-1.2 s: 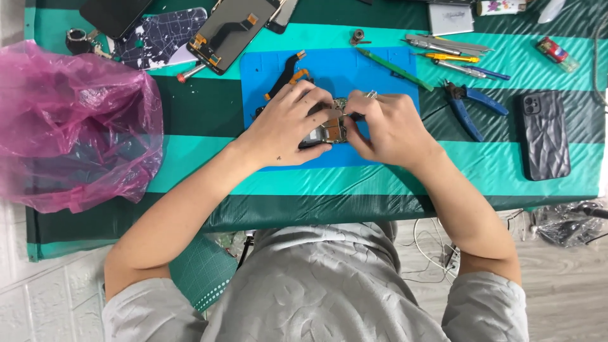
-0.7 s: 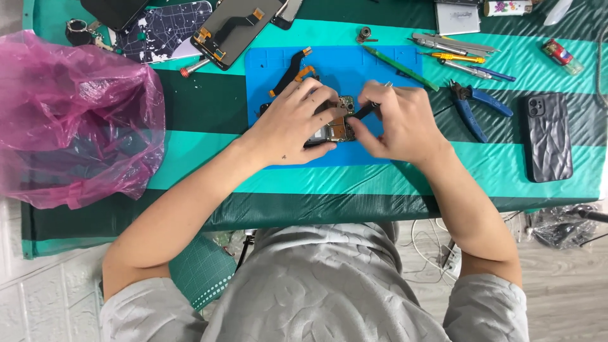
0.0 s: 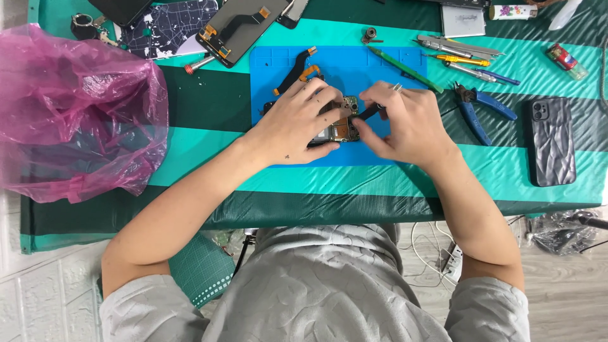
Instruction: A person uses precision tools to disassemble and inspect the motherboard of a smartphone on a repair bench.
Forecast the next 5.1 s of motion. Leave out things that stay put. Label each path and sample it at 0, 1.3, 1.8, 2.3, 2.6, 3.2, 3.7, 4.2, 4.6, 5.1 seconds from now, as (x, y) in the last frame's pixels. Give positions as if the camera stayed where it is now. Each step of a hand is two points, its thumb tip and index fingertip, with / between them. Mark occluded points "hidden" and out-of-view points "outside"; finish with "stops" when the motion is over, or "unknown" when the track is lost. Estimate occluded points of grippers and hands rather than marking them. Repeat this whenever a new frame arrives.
right hand: (356, 118)/(360, 94) (356, 124)/(355, 96) (362, 109)/(363, 85) (361, 109)/(364, 84) (362, 114)/(363, 89) (361, 112)/(359, 92) (351, 116)/(352, 86) (355, 115)/(352, 97) (350, 121)/(350, 102) (357, 112)/(356, 88)

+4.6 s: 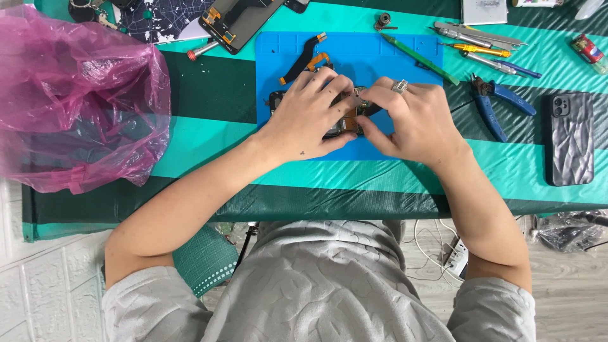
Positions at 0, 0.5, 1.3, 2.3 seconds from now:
black precision screwdriver: (373, 108) (381, 101) (384, 98) (394, 96)
left hand: (355, 133)/(353, 106) (356, 132)/(354, 104) (355, 132)/(352, 106) (360, 132)/(351, 130)
right hand: (360, 114)/(361, 93) (367, 103)/(368, 78) (369, 99)/(372, 69) (374, 98)/(383, 71)

